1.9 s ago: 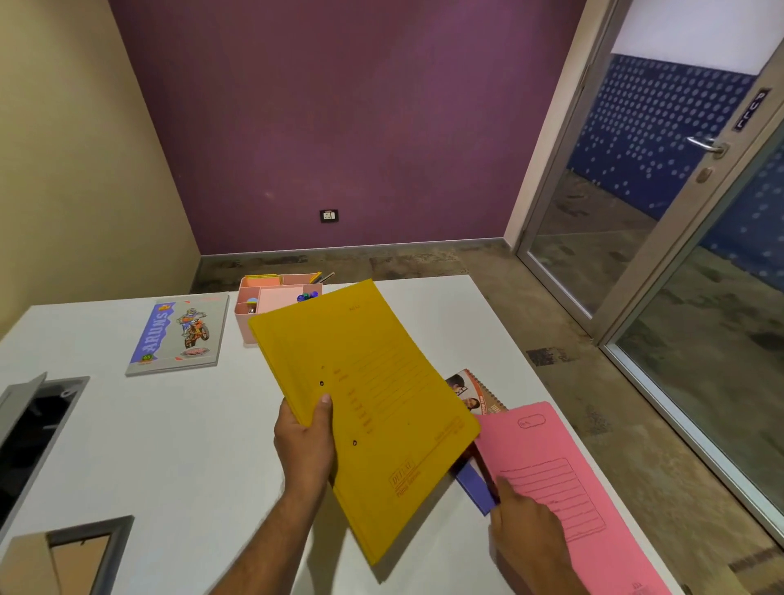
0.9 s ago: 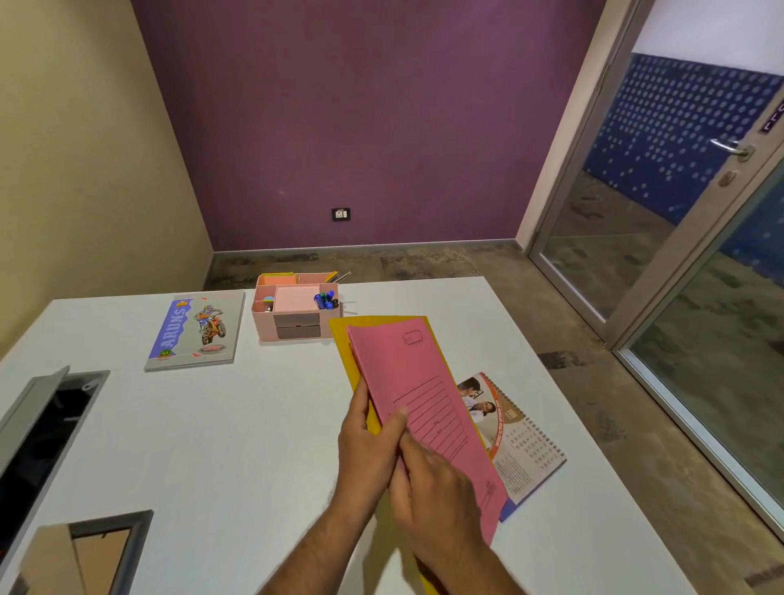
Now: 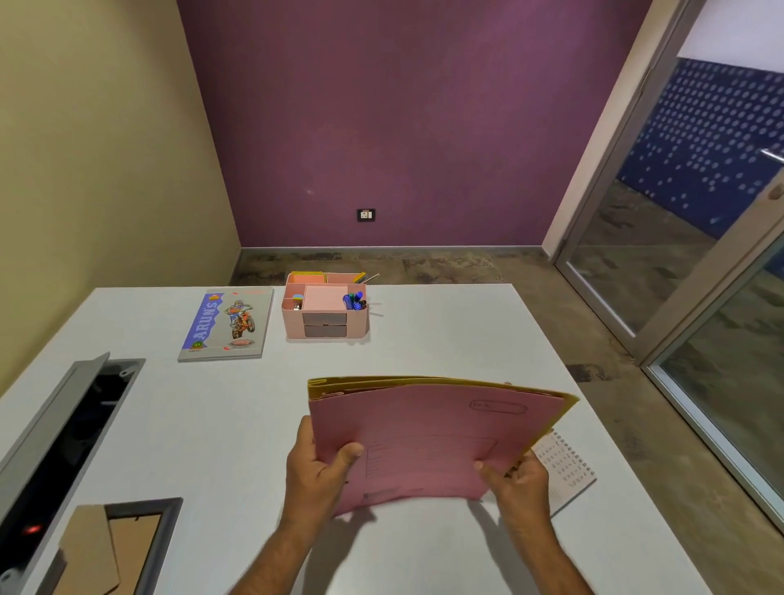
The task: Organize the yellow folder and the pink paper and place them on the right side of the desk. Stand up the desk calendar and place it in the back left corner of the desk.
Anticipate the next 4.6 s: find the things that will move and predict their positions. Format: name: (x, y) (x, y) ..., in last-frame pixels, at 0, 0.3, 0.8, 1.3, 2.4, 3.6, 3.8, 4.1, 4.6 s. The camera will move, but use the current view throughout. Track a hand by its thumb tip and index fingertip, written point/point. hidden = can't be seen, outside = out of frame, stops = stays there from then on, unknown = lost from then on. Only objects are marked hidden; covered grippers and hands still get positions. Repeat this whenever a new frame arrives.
yellow folder: (431, 429) (428, 444) (427, 380) (448, 342) (428, 342) stops
pink paper file: (429, 444) (428, 454) (427, 380) (449, 342) (428, 341) stops
spiral desk calendar: (561, 469) (561, 469) (561, 469) (561, 469) (561, 469) (518, 364) (527, 376) (514, 379) (459, 364)
left hand: (366, 443)/(335, 412) (360, 494)/(330, 448) (364, 431)/(361, 412) (409, 353)/(400, 344) (398, 348)/(382, 348) (482, 398)/(459, 388) (483, 402)/(465, 395) (453, 416)/(443, 400) (402, 438)/(400, 425)
right hand: (472, 471)/(486, 447) (464, 493)/(476, 480) (481, 438)/(482, 415) (497, 360)/(500, 351) (468, 346)/(482, 345) (545, 439)/(581, 455) (544, 464)/(565, 483) (549, 477)/(556, 482) (499, 456)/(513, 436)

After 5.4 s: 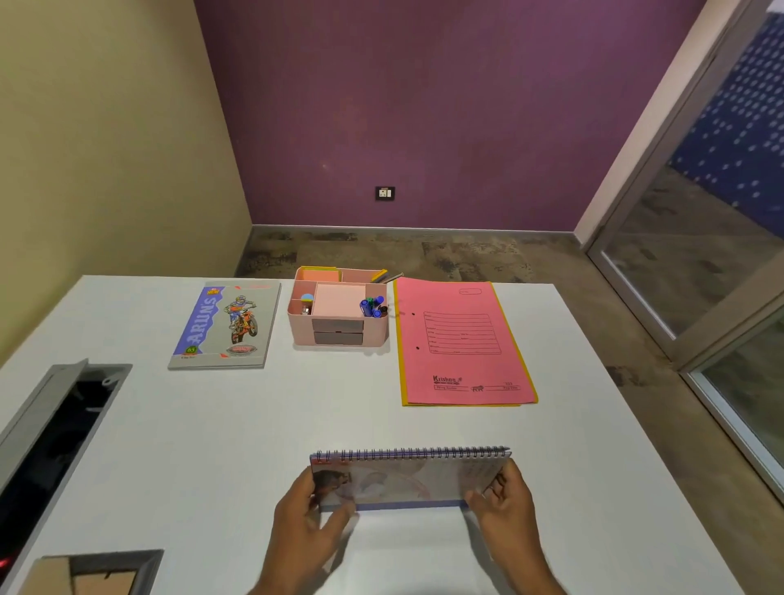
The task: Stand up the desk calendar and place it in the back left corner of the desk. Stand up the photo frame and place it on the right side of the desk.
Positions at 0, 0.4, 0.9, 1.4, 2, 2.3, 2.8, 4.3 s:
spiral desk calendar: (409, 480) (403, 476) (348, 447) (173, 335) (96, 293) (100, 297) stops
left hand: (347, 509)/(347, 465) (338, 492)/(340, 467) (281, 468)/(273, 441) (88, 362)/(62, 342) (29, 312)/outside (43, 319)/(15, 308) (46, 321)/(15, 323) outside
right hand: (467, 498)/(470, 466) (462, 503)/(457, 475) (406, 459)/(401, 427) (222, 328)/(229, 293) (145, 287)/(152, 265) (150, 292)/(155, 271) (149, 296)/(165, 272) (64, 583)/(122, 480)

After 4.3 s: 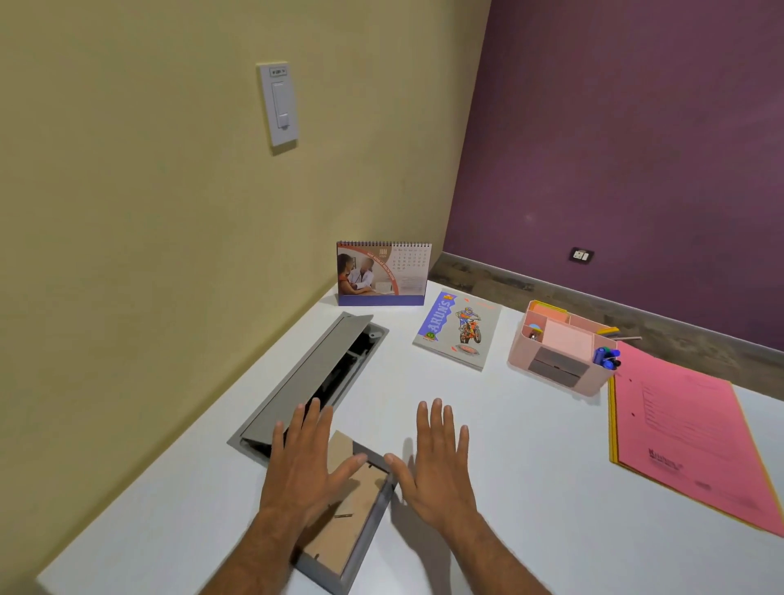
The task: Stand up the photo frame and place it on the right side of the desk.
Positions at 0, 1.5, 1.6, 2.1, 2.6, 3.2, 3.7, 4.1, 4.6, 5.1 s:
black photo frame: (343, 513) (436, 495) (454, 489) (480, 521) (478, 521) (612, 544) outside outside outside outside
left hand: (363, 453)/(325, 402) (390, 494)/(406, 472) (417, 490)/(421, 465) (444, 473)/(448, 466) (446, 471)/(448, 468) (540, 497)/(526, 478) (710, 544)/(678, 491) (763, 574)/(709, 531) (761, 593)/(722, 526) (724, 540)/(719, 518)
right hand: (392, 451)/(427, 404) (473, 529)/(469, 503) (490, 513)/(491, 499) (517, 510)/(495, 517) (505, 538)/(497, 521) (654, 570)/(648, 550) outside outside outside outside

